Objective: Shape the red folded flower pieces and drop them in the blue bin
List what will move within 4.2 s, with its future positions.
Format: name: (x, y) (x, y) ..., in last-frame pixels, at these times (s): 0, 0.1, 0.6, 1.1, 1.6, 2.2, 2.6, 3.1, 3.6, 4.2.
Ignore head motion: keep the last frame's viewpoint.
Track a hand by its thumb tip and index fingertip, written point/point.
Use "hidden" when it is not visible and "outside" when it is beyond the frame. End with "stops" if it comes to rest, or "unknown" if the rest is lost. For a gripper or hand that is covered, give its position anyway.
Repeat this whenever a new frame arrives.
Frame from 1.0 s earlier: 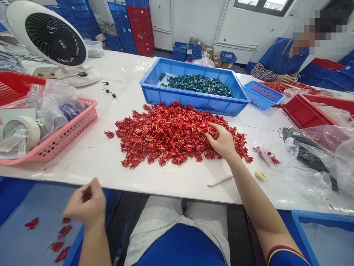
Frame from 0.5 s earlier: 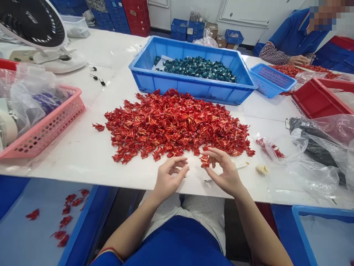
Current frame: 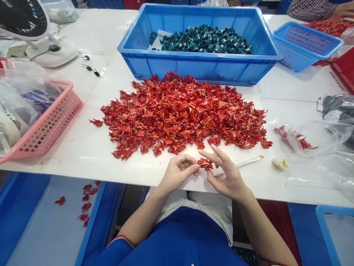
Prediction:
red folded flower piece: (205, 164) (204, 161) (201, 160) (202, 165) (202, 173) (182, 166) (181, 168) (182, 172) (185, 173) hidden
red folded flower piece: hidden hidden hidden (196, 159) (196, 159) (196, 159) (199, 162) (198, 167) (199, 167) (201, 169)
left hand: (204, 165)/(197, 166) (204, 164)/(197, 166) (200, 164)/(194, 165) (200, 168)/(197, 169) (198, 175)/(198, 178) (184, 169)/(179, 175) (182, 166)/(183, 166) (195, 167)/(192, 170) (197, 171)/(194, 174) (197, 172)/(196, 176)
right hand: (209, 168)/(211, 144) (209, 165)/(210, 143) (206, 163)/(209, 163) (203, 170)/(202, 167) (199, 180)/(211, 175) (200, 165)/(198, 157) (201, 164)/(194, 154) (204, 169)/(206, 155) (201, 171)/(202, 169) (202, 176)/(207, 172)

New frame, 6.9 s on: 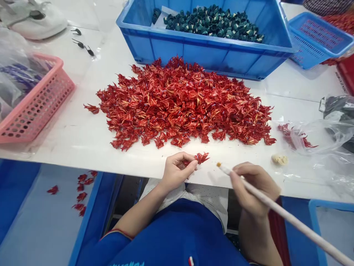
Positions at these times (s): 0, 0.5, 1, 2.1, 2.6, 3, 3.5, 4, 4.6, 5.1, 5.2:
long white stick brush with yellow tip: (279, 211) (241, 206) (247, 211) (263, 210) (251, 210) (245, 209) (248, 209) (246, 211) (259, 208) (226, 210) (239, 210)
red folded flower piece: (201, 157) (203, 159) (203, 160) (203, 161) (203, 161) (202, 161) (203, 160) (204, 161) (204, 160) (208, 164) (223, 162)
left hand: (202, 162)/(196, 165) (199, 163)/(197, 167) (199, 163)/(198, 167) (201, 165)/(197, 169) (201, 166)/(198, 171) (200, 166)/(198, 171) (201, 165)/(198, 170) (200, 164)/(198, 169) (202, 164)/(198, 166) (202, 166)/(202, 169) (201, 165)/(203, 167)
right hand: (231, 172)/(236, 173) (207, 171)/(213, 183) (207, 170)/(213, 183) (209, 167)/(216, 175) (205, 167)/(212, 178) (204, 167)/(211, 178) (204, 168)/(211, 178) (207, 170)/(213, 182) (223, 168)/(229, 173) (205, 166)/(207, 157) (222, 161)/(226, 154)

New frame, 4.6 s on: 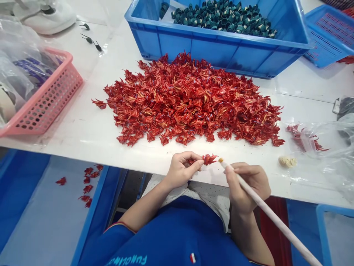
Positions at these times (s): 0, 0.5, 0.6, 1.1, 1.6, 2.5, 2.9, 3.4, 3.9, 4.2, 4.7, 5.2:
long white stick brush with yellow tip: (265, 209) (234, 211) (250, 212) (325, 167) (241, 152) (238, 149) stops
red folded flower piece: (209, 159) (212, 162) (229, 162) hidden hidden hidden hidden hidden hidden hidden hidden hidden
red folded flower piece: hidden hidden hidden hidden hidden (212, 165) (210, 161) (210, 160) (213, 164) (215, 166) (198, 162) (190, 164)
left hand: (207, 162)/(202, 164) (207, 165)/(206, 167) (206, 164)/(207, 165) (206, 162)/(207, 165) (204, 161)/(206, 162) (210, 165)/(206, 169) (209, 163)/(203, 168) (207, 162)/(203, 167) (207, 166)/(205, 170) (209, 169)/(210, 172) (200, 159)/(190, 163) (207, 158)/(201, 162)
right hand: (229, 167)/(235, 172) (210, 165)/(212, 155) (228, 161)/(232, 153) (333, 146)/(336, 148) (263, 153)/(262, 145) (210, 168)/(208, 158) (211, 165)/(215, 164) (209, 165)/(211, 165) (209, 171)/(220, 167) (212, 171)/(228, 170) (232, 140)/(235, 140) (235, 144)/(235, 141)

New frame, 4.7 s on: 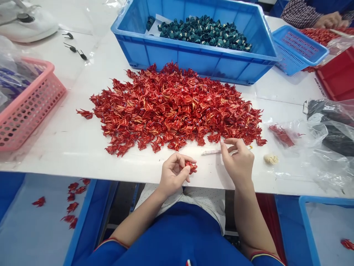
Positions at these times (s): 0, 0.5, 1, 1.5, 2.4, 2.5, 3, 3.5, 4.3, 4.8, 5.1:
red folded flower piece: (191, 167) (183, 170) (180, 172) (181, 172) (183, 176) (183, 176) (180, 172) hidden hidden hidden hidden
red folded flower piece: hidden (225, 143) (200, 168) (202, 166) (204, 168) (205, 168) (193, 160) (184, 169) (181, 166) stops
red folded flower piece: hidden hidden (210, 141) (210, 141) (210, 141) (210, 141) (210, 141) (211, 142) (198, 160) stops
left hand: (192, 164)/(182, 169) (198, 163)/(193, 167) (200, 167)/(195, 173) (199, 168)/(195, 172) (200, 170)/(199, 174) (200, 171)/(201, 174) (193, 163)/(187, 168) (193, 161)/(191, 163) (197, 164)/(191, 168) stops
right hand: (221, 143)/(224, 143) (224, 147)/(224, 144) (207, 178)/(203, 178) (204, 173)/(207, 167) (201, 174)/(214, 170) (201, 174)/(218, 169) (216, 149)/(219, 146) (210, 145)/(211, 145) (200, 166)/(201, 161) (199, 165)/(201, 165) (220, 158)/(216, 153)

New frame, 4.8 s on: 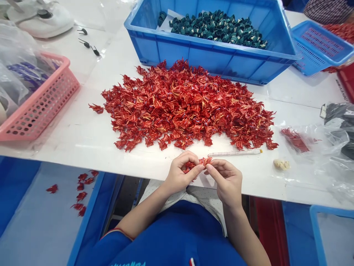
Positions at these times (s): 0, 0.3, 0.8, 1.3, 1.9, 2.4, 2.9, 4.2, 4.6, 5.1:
long white stick brush with yellow tip: (235, 153) (235, 153) (260, 180) outside (339, 177) (278, 221) (268, 220) (263, 218) (261, 219) (264, 220)
right hand: (206, 165)/(208, 165) (227, 159)/(224, 154) (259, 167)/(257, 170) (328, 173)/(325, 179) (306, 161)/(300, 170) (224, 178)/(231, 187) (213, 172)/(218, 184) (213, 173)/(218, 185) (213, 173)/(217, 185) (218, 178)/(223, 191)

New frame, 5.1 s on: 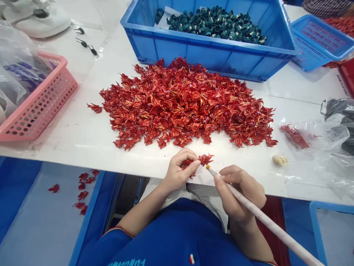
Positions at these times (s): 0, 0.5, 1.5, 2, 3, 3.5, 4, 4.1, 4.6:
long white stick brush with yellow tip: (261, 215) (249, 215) (223, 173) (217, 170) (245, 205) (250, 208) (244, 208) (243, 208) (236, 209)
red folded flower piece: (186, 165) (184, 163) (51, 193) hidden hidden hidden hidden hidden hidden
red folded flower piece: (205, 160) (203, 158) (60, 174) hidden hidden hidden hidden hidden hidden
red folded flower piece: hidden hidden (207, 139) (209, 143) (207, 165) (209, 163) (211, 162) (210, 162) (213, 164)
left hand: (202, 161)/(198, 167) (199, 159)/(195, 166) (76, 172)/(67, 179) unknown
right hand: (216, 175)/(221, 188) (208, 171)/(212, 183) (218, 149)/(220, 152) (211, 146)/(219, 153) (212, 165)/(210, 159) (211, 165)/(212, 166) (209, 167)/(212, 165) (208, 168)/(212, 166) (209, 169)/(221, 173)

